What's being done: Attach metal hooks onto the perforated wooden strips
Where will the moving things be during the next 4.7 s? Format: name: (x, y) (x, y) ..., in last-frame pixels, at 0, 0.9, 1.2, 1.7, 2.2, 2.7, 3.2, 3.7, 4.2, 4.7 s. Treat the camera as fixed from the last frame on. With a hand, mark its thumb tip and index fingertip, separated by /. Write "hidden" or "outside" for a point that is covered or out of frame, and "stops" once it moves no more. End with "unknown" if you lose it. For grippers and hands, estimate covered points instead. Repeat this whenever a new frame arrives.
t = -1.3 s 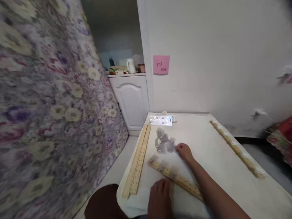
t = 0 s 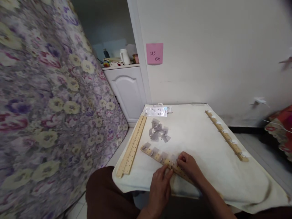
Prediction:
right hand: (179, 161)/(180, 162) (178, 163)/(175, 159) (179, 163)/(175, 159) (179, 163)/(176, 159) (179, 163)/(176, 159) (179, 163)/(176, 159) (175, 162)/(175, 160) (175, 163)/(175, 160) (177, 161)/(177, 158) (179, 162)/(178, 160)

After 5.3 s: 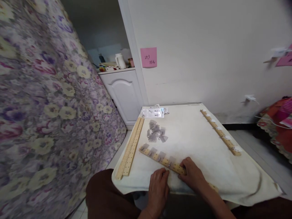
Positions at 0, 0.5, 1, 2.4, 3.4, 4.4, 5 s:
perforated wooden strip with hooks: (173, 167) (170, 167) (168, 165) stops
metal hook with clear pad: hidden hidden hidden (176, 153) (175, 171) (175, 166) (175, 167)
left hand: (163, 185)/(170, 172) (164, 185)/(171, 173) (158, 173)/(164, 171) (159, 175)/(164, 172) (179, 176)/(175, 166) (168, 185)/(174, 172) (168, 186)/(175, 171)
right hand: (184, 175)/(182, 170) (178, 173)/(177, 169) (175, 173)/(174, 164) (181, 151)/(181, 154) (179, 166)/(178, 168) (177, 162)/(175, 164) (177, 162)/(175, 164)

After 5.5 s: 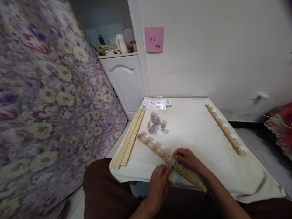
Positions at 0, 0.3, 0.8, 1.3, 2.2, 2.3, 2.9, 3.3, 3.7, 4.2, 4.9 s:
metal hook with clear pad: (165, 131) (165, 131) (165, 131) (165, 131) (165, 131) (165, 131) (163, 130) (163, 130) (175, 138) (193, 151) (189, 171)
left hand: (165, 180)/(173, 167) (165, 180)/(174, 167) (165, 180)/(173, 167) (166, 179)/(174, 167) (164, 179)/(172, 168) (164, 179)/(172, 169) (169, 177)/(169, 176) (168, 176)/(169, 176) (166, 177)/(170, 175) (164, 184)/(173, 179) (174, 193)/(186, 182)
right hand: (176, 157)/(174, 158) (176, 157)/(174, 158) (176, 157)/(174, 158) (175, 161)/(175, 157) (177, 156)/(176, 155) (178, 155)/(177, 154) (165, 134)/(167, 131) (167, 133)/(167, 131) (180, 136)/(181, 139) (196, 148)/(194, 148) (190, 167)/(188, 165)

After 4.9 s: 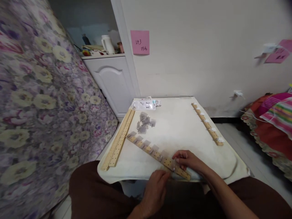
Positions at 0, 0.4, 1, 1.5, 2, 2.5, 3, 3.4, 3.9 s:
left hand: (161, 187)/(172, 175) (161, 185)/(171, 171) (162, 184)/(172, 169) (163, 184)/(172, 169) (164, 184)/(173, 169) (166, 181)/(173, 169) (165, 182)/(172, 170) (163, 183)/(172, 170) (154, 181)/(163, 171)
right hand: (175, 161)/(174, 160) (175, 161)/(172, 160) (174, 158)/(171, 158) (174, 159)/(171, 158) (174, 159)/(171, 158) (174, 163)/(171, 158) (174, 163)/(171, 157) (181, 157)/(181, 157) (186, 178)/(185, 172)

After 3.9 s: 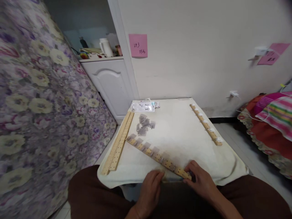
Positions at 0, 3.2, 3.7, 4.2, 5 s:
perforated wooden strip with hooks: (156, 158) (190, 118) (191, 118) (190, 122) (191, 123)
right hand: (187, 180)/(187, 174) (200, 138)/(201, 138) (201, 139)/(203, 137) (202, 147)/(204, 145) (198, 149)/(198, 147)

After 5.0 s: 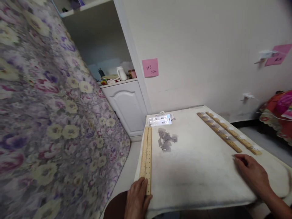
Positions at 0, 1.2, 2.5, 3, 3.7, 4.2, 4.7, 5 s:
bare perforated wooden strip: (149, 158) hidden (153, 156) (169, 163) (196, 173) (200, 174) stops
right hand: (236, 158)/(235, 156) (235, 158)/(234, 157) (231, 159)/(229, 157) unknown

